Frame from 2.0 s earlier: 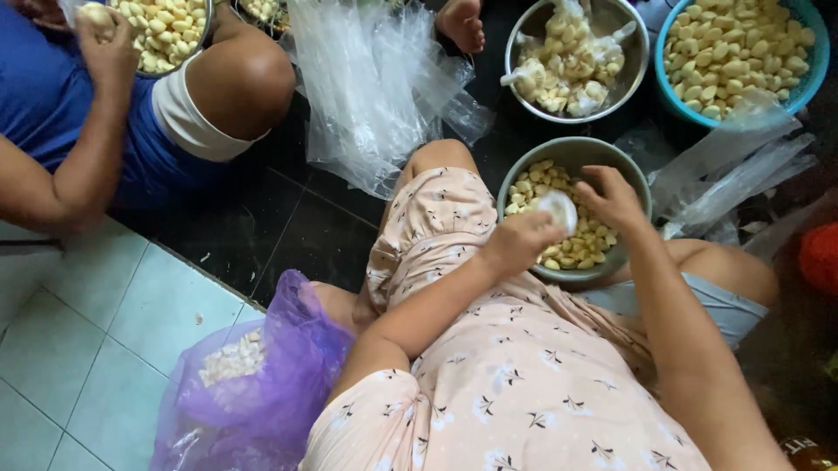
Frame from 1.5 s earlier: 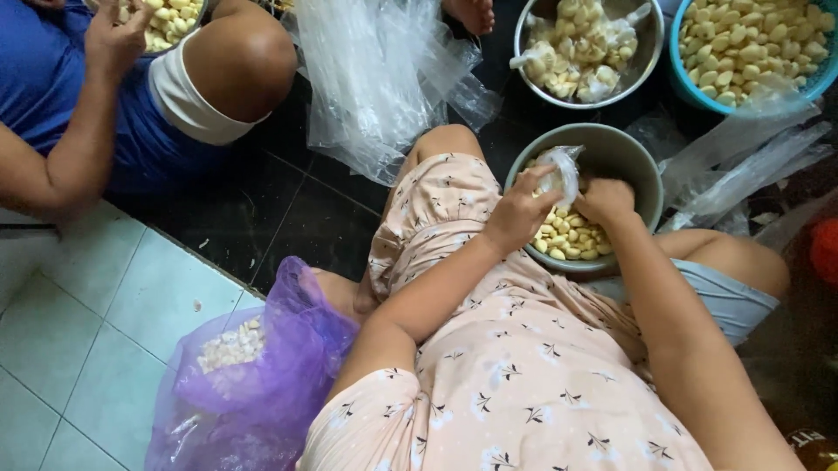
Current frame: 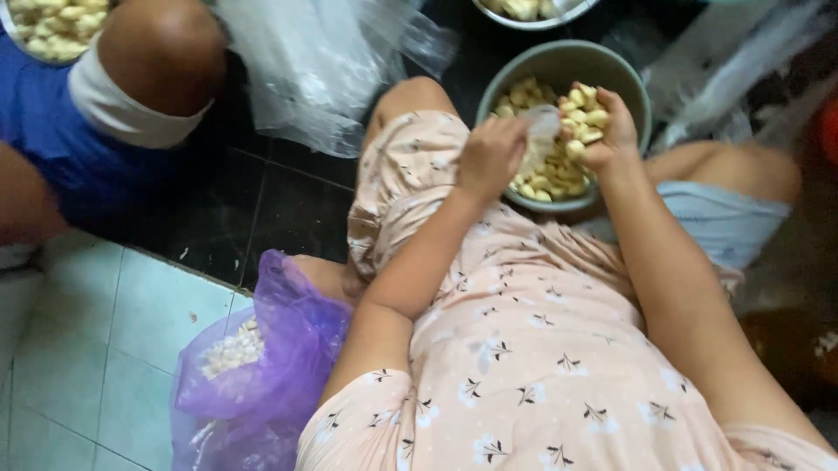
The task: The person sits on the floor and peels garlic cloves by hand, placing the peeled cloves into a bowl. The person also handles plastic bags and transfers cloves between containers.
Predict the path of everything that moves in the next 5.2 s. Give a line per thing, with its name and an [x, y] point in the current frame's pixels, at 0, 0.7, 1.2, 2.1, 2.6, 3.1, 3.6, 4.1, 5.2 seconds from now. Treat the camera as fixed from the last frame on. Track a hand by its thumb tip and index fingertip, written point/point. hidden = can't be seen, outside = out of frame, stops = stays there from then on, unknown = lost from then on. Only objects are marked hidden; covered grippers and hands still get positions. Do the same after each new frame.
small clear plastic bag: [537, 133] [542, 129] [544, 133] [552, 131] [552, 129] [557, 123] [560, 124] [554, 122] [524, 95]
handful of peeled garlic cloves: [581, 118] [590, 107] [588, 102] [587, 107] [582, 121] [556, 124] [550, 131] [547, 127] hidden
left hand: [525, 140]/[529, 129] [519, 150]/[533, 141] [547, 160]/[545, 154] [550, 158]/[552, 152] [556, 163]/[562, 156] [552, 151]/[551, 146] [549, 148]/[547, 147] [549, 149]/[549, 147] [527, 122]/[528, 120]
right hand: [596, 87]/[575, 84] [608, 78]/[589, 77] [613, 76]/[592, 73] [602, 86]/[589, 90] [615, 80]/[602, 92] [575, 119]/[584, 137] [632, 74]/[631, 98] [598, 81]/[558, 97] [535, 112]/[559, 121]

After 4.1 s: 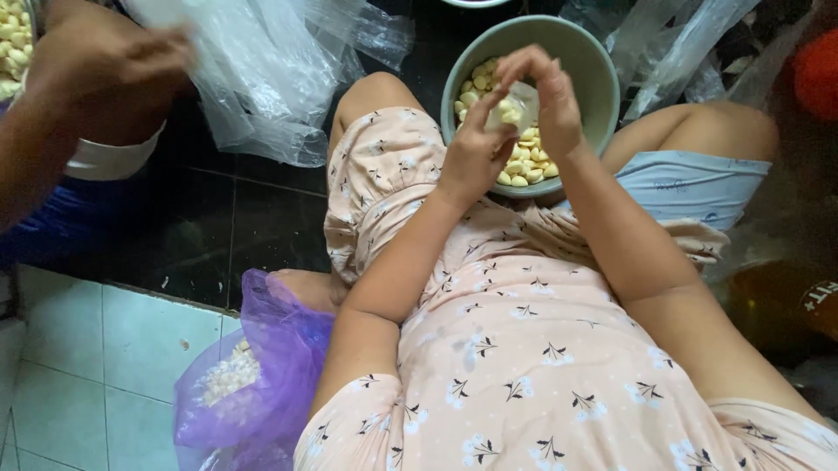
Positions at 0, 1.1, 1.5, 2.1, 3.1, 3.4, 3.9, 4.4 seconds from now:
small clear plastic bag: [515, 107] [479, 84] [478, 85] [497, 91] [491, 96] [528, 129] [549, 166] [529, 153]
handful of peeled garlic cloves: hidden hidden [526, 94] [571, 64] hidden hidden hidden hidden
left hand: [514, 135]/[513, 133] [486, 112]/[487, 109] [484, 111]/[486, 107] [500, 122]/[500, 119] [487, 108]/[490, 70] [554, 163]/[543, 151] [525, 197]/[531, 188] [496, 145]/[512, 162]
right hand: [549, 64]/[513, 83] [498, 95]/[525, 101] [517, 88]/[526, 99] [586, 15]/[572, 37] [490, 122]/[506, 100] [520, 109]/[560, 107] [558, 167]/[553, 124] [502, 195]/[522, 179]

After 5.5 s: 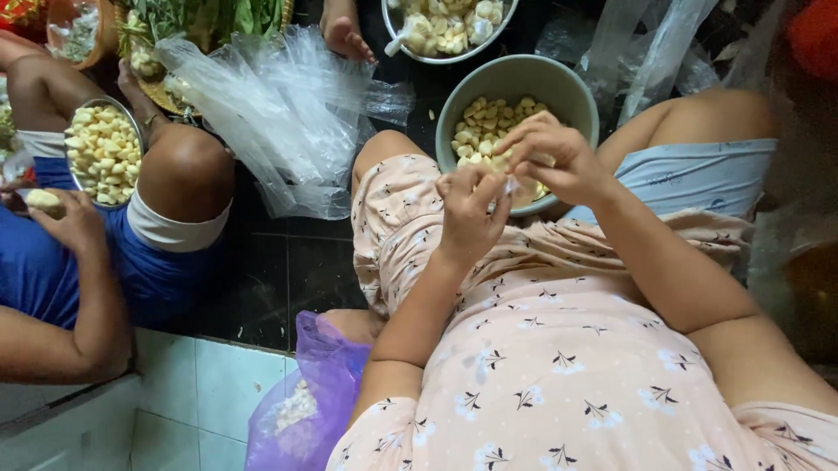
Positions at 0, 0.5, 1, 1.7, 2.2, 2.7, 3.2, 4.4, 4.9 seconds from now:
small clear plastic bag: [513, 183] [498, 161] [503, 168] [516, 195] [514, 199] [514, 185] [511, 177] [504, 140] [457, 96]
left hand: [504, 186]/[507, 185] [482, 173]/[483, 164] [496, 189]/[502, 184] [503, 189]/[519, 189] [506, 184]/[504, 176] [499, 179]/[507, 165] [501, 166]/[496, 159] [415, 143]/[413, 135] [393, 166]/[395, 153]
right hand: [509, 169]/[510, 172] [511, 170]/[515, 172] [490, 159]/[493, 151] [500, 165]/[508, 168] [502, 166]/[505, 162] [504, 176]/[501, 168] [504, 172]/[505, 173] [524, 94]/[505, 111] [420, 110]/[422, 103]

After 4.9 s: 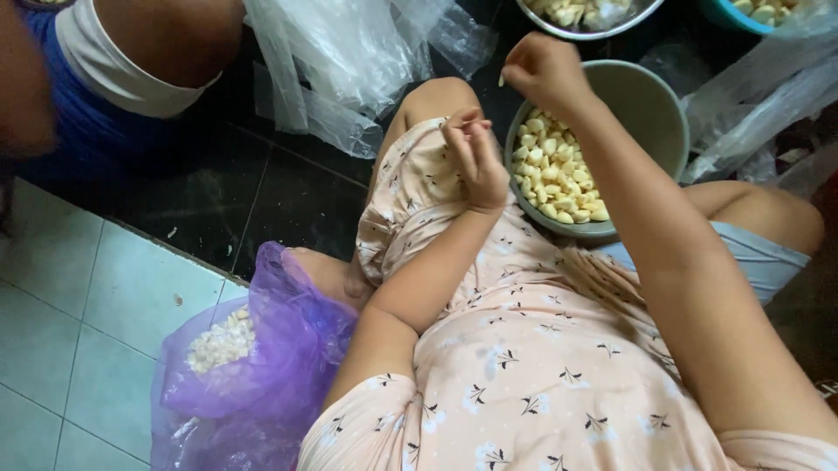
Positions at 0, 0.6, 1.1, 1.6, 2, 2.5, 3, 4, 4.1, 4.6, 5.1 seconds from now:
small clear plastic bag: [564, 78] outside stops
small clear plastic bag: hidden hidden [727, 91] [672, 59] [604, 89] [601, 88] [542, 91] [544, 119] [542, 117] [562, 129] [557, 125]
left hand: [470, 128]/[474, 112] [482, 122]/[489, 111] [501, 131]/[502, 119] [559, 151]/[552, 115] [552, 146]/[535, 137] [580, 163]/[585, 166] [555, 145]/[545, 136] [537, 143]/[546, 126] [539, 140]/[545, 132] [571, 171]/[566, 162] [555, 157]/[556, 140]
right hand: [505, 69]/[510, 63] [489, 80]/[492, 80] [655, 107]/[673, 85] [670, 87]/[675, 92] [604, 139]/[623, 105] [591, 135]/[595, 132] [547, 166]/[570, 140] [563, 168]/[561, 146] [558, 173]/[559, 150] [580, 146]/[599, 145] [567, 156]/[584, 148]

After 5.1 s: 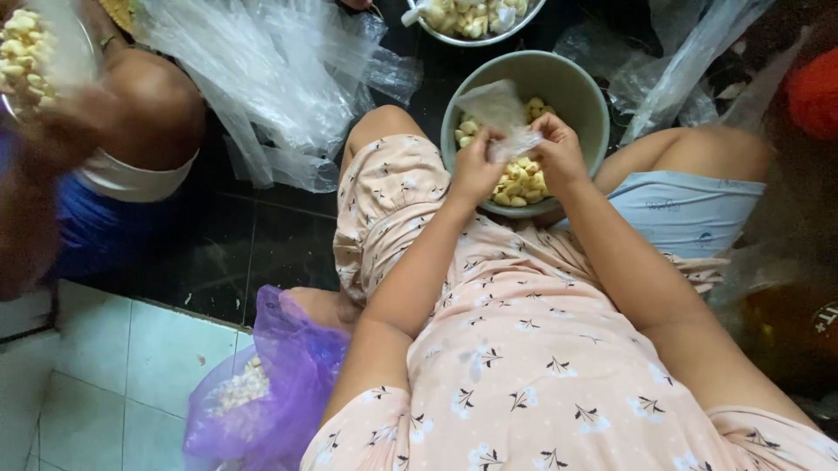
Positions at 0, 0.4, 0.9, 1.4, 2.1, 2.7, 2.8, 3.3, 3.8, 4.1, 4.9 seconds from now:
small clear plastic bag: [501, 120] [511, 141] [509, 129] [451, 85] [452, 72] [457, 68] [471, 86] [482, 96] [515, 122] [514, 125] [514, 117]
handful of peeled garlic cloves: hidden hidden hidden hidden hidden [522, 118] [535, 121] [534, 127] [533, 99] [529, 110] [516, 118]
left hand: [508, 150]/[505, 134] [511, 157]/[507, 141] [498, 152]/[510, 142] [456, 114]/[456, 110] [454, 97]/[455, 85] [454, 106]/[450, 81] [451, 112]/[460, 93] [463, 123]/[474, 107] [513, 135]/[514, 121] [510, 152]/[519, 146] [508, 144]/[520, 137]
right hand: [519, 145]/[532, 134] [528, 138]/[529, 120] [515, 131]/[513, 131] [508, 92]/[520, 84] [473, 141]/[501, 112] [513, 114]/[513, 114] [528, 103]/[521, 108] [536, 100]/[518, 112] [544, 65]/[530, 81] [542, 79]/[534, 86] [577, 79]/[546, 102]

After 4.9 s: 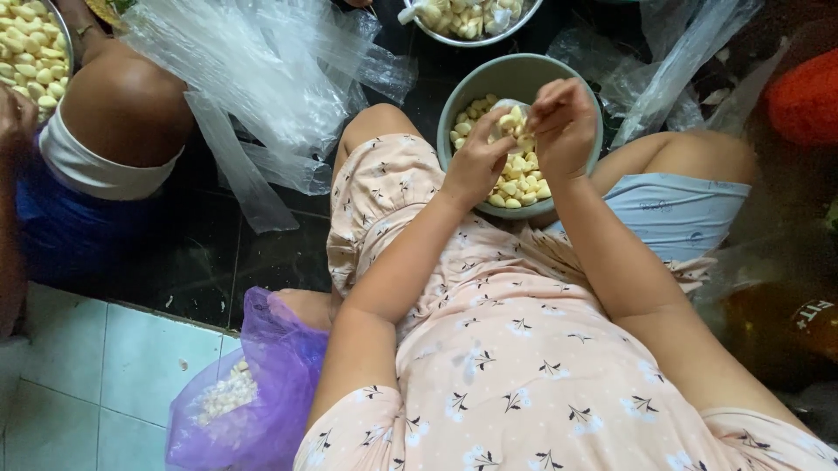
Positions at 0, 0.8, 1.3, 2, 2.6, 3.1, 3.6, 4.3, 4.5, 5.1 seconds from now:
small clear plastic bag: [512, 122] [516, 127] [506, 120] [464, 89] [468, 91] [500, 119] stops
handful of peeled garlic cloves: [513, 123] [513, 129] [502, 128] [466, 100] hidden hidden hidden hidden hidden hidden
handful of peeled garlic cloves: hidden hidden hidden hidden [500, 151] [553, 131] [516, 97] [505, 122] stops
left hand: [505, 148]/[517, 142] [508, 148]/[511, 152] [503, 148]/[504, 129] [472, 116]/[474, 111] [474, 117]/[477, 113] [497, 145]/[498, 139] [505, 145]/[507, 138] [499, 149]/[509, 136] [499, 149]/[504, 144] [504, 149]/[510, 146]
right hand: [579, 85]/[547, 108] [522, 131]/[533, 126] [518, 125]/[495, 116] [477, 127]/[512, 135] [489, 160]/[505, 143] [555, 103]/[538, 112] [530, 71]/[520, 71] [521, 76]/[504, 84] [518, 79]/[510, 75] [528, 89]/[521, 79]

